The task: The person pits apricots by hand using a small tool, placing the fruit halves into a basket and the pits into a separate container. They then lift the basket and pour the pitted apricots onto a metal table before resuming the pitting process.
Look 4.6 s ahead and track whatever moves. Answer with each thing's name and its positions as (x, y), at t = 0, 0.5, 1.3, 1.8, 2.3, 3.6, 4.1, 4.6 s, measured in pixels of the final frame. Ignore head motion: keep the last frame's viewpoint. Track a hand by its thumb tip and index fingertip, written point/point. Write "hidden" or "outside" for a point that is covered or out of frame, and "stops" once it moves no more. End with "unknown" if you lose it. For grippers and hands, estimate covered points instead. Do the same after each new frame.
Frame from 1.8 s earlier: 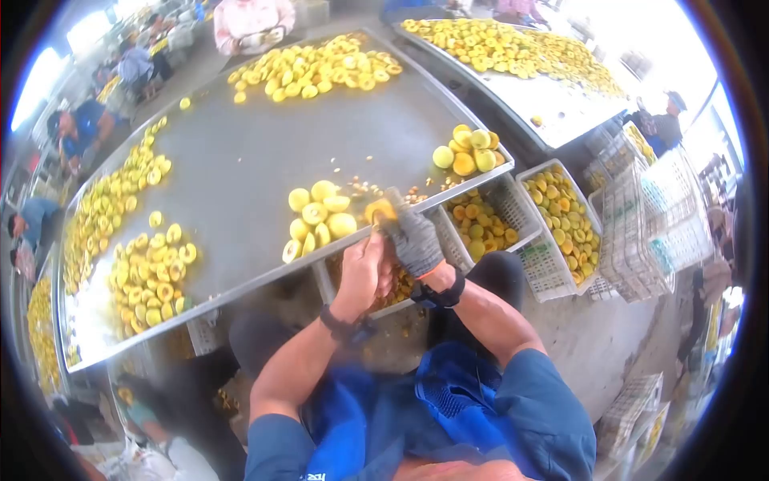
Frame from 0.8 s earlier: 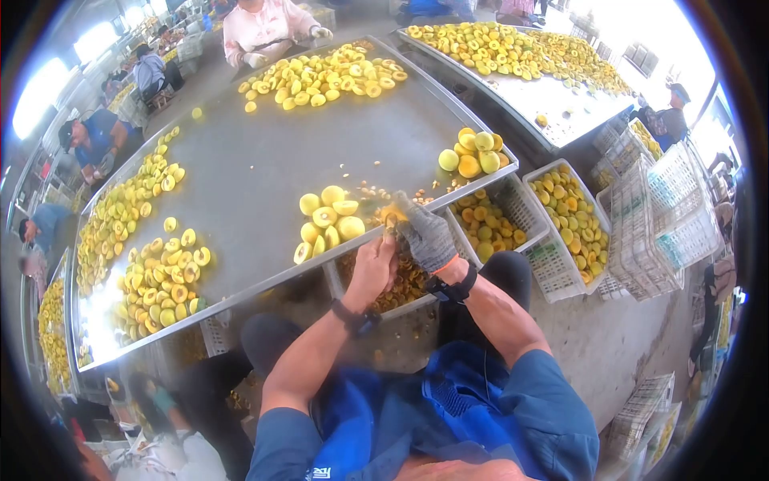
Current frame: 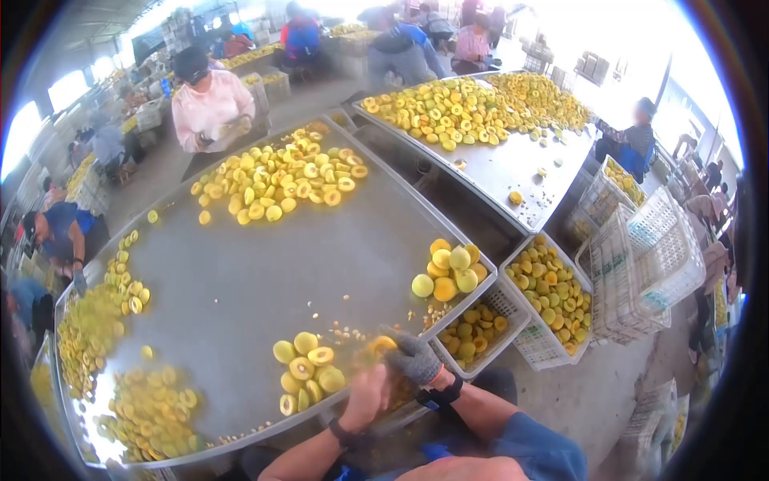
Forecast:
wooden-handled pitting tool: (377, 364) (372, 394) hidden hidden hidden hidden hidden hidden
orange-yellow apricot half: (381, 346) (442, 362) (486, 430) (520, 459) (541, 469) (573, 445) (592, 445) outside
left hand: (380, 368)/(385, 384) (388, 405)/(383, 425) outside outside outside (303, 473)/outside (356, 426)/(356, 426) (353, 454)/(347, 450)
right hand: (387, 354)/(382, 332) (447, 352)/(441, 335) (481, 428)/(473, 405) (520, 457)/(510, 445) (538, 464)/(530, 467) (572, 438)/(566, 441) (592, 444)/(586, 447) outside

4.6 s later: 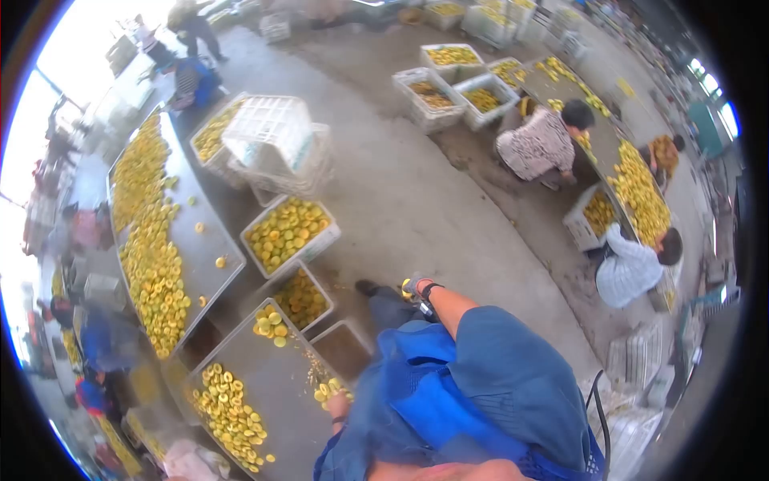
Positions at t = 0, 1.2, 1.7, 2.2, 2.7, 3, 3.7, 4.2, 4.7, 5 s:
wooden-handled pitting tool: hidden (321, 331) (338, 348) (324, 340) (314, 335) (308, 332) (323, 243) (336, 257) (348, 274) (353, 266)
orange-yellow apricot half: (407, 287) (296, 94) (262, 207) (296, 271) (349, 248) (399, 245) (408, 150) hidden hidden hidden
left hand: (343, 392)/(343, 393) (330, 327)/(334, 336) (342, 342)/(348, 351) (336, 336)/(331, 345) (322, 333)/(322, 341) (314, 330)/(310, 339) (331, 244)/(330, 254) (346, 253)/(344, 266) (356, 268)/(356, 282) (362, 261)/(359, 273)
right hand: (401, 289)/(408, 290) (291, 94)/(295, 73) (266, 215)/(260, 211) (306, 280)/(295, 279) (350, 252)/(349, 250) (396, 251)/(397, 250) (405, 150)/(410, 153) (302, 195)/(291, 194) (322, 220)/(302, 224) (338, 209)/(326, 212)

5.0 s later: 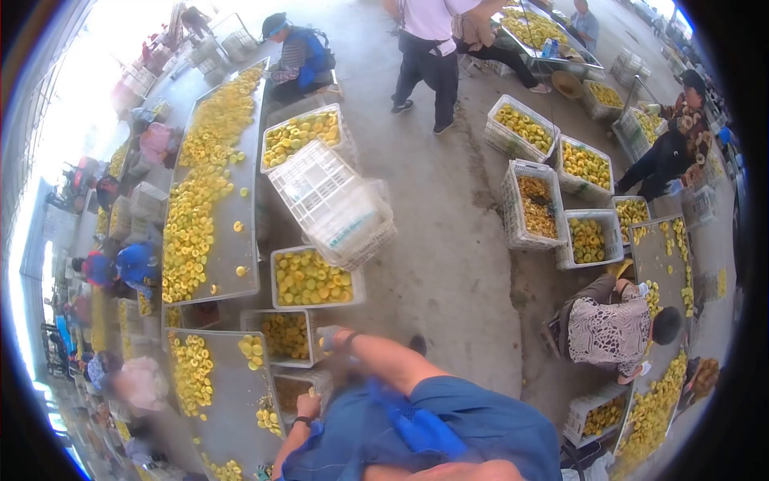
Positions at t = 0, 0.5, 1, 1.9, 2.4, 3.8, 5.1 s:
wooden-handled pitting tool: (312, 392) (317, 394) (316, 422) (298, 448) hidden (274, 416) (269, 430)
orange-yellow apricot half: hidden (321, 360) (393, 366) (300, 407) (278, 407) (253, 394) (258, 423)
left hand: (321, 395)/(315, 399) (325, 397)/(320, 401) (318, 426)/(319, 427) (301, 455)/(303, 454) (276, 468)/(281, 470) (272, 417)/(277, 413) (271, 431)/(276, 429)
right hand: (324, 348)/(317, 337) (322, 364)/(322, 361) (389, 366)/(392, 360) (297, 410)/(298, 401) (276, 409)/(275, 403) (254, 398)/(252, 390) (260, 424)/(253, 421)

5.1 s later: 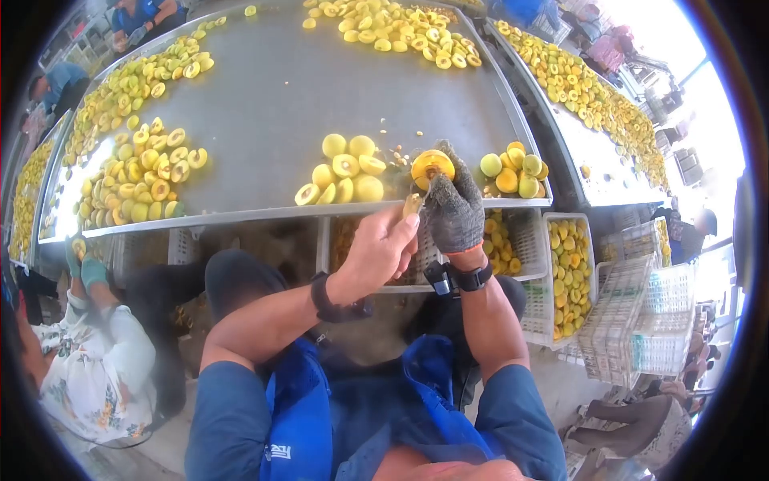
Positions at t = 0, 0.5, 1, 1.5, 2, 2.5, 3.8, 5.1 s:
wooden-handled pitting tool: (412, 206) (404, 191) (403, 191) (401, 194) (403, 206) (399, 213) (386, 250) (371, 197)
orange-yellow apricot half: (433, 168) (420, 172) (413, 172) (410, 176) (412, 178) (411, 184) hidden hidden
yellow apricot half: (373, 165) (373, 165) (373, 165) (373, 165) (373, 165) (373, 165) (373, 165) (391, 176)
left hand: (414, 215)/(415, 231) (405, 197)/(411, 221) (404, 198)/(408, 219) (403, 198)/(406, 217) (403, 196)/(407, 223) (397, 201)/(400, 230) (388, 262)/(370, 259) (372, 201)/(374, 223)
right hand: (434, 175)/(438, 150) (416, 187)/(434, 152) (413, 188)/(421, 158) (410, 188)/(418, 156) (416, 188)/(418, 157) (413, 193)/(412, 164) (437, 183)/(436, 168) (393, 189)/(399, 161)

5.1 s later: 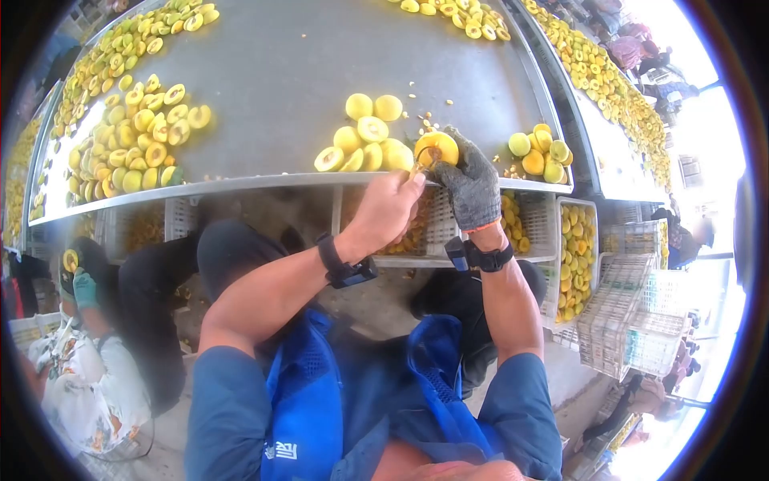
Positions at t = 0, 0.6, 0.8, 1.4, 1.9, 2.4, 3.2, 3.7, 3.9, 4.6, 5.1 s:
wooden-handled pitting tool: (417, 172) (424, 170) (428, 171) (435, 193) (429, 203) (407, 199) (399, 207) (412, 170) (424, 170) stops
yellow apricot half: (436, 149) (437, 149) (439, 148) (447, 162) (453, 162) (529, 209) hidden hidden hidden hidden hidden
greenish-yellow apricot half: (373, 129) (373, 129) (373, 129) (373, 129) (373, 129) (373, 129) (372, 131) (439, 130) (439, 146) (441, 153) (441, 153)
left hand: (419, 176)/(418, 201) (428, 174)/(429, 196) (431, 176)/(431, 203) (435, 180)/(433, 215) (426, 189)/(427, 225) (414, 204)/(388, 206) (398, 224)/(380, 219) (406, 179)/(408, 205) (418, 178)/(425, 204) (423, 172)/(430, 200) (427, 179)/(428, 207)
right hand: (439, 164)/(445, 133) (443, 162)/(454, 133) (444, 158)/(451, 129) (450, 173)/(447, 145) (458, 175)/(453, 152) (535, 206)/(540, 192) (370, 127)/(357, 121) (436, 135)/(435, 116) (443, 159)/(443, 135) (441, 169)/(454, 140) (440, 165)/(455, 136)

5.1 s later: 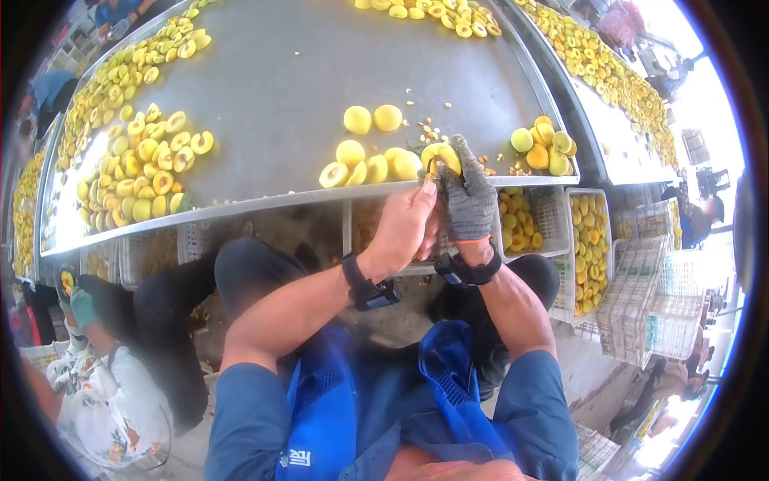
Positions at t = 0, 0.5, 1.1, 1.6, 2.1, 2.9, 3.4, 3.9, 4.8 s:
wooden-handled pitting tool: (430, 179) (441, 187) (446, 197) (447, 205) (447, 220) (445, 220) (443, 229) (444, 236) (420, 229)
greenish-yellow apricot half: (441, 159) (452, 168) (462, 178) (467, 185) (479, 192) (470, 190) (465, 200) (471, 187) hidden
left hand: (429, 187)/(433, 215) (441, 189)/(436, 220) (448, 199)/(445, 228) (450, 204)/(443, 232) (450, 205)/(444, 239) (446, 205)/(444, 237) (446, 216)/(443, 248) (441, 227)/(432, 259) (418, 242)/(400, 241)
right hand: (441, 171)/(454, 141) (451, 176)/(449, 146) (457, 180)/(453, 153) (458, 191)/(452, 160) (466, 196)/(456, 165) (463, 196)/(455, 167) (461, 211)/(455, 179) (474, 188)/(467, 169) (391, 128)/(393, 107)

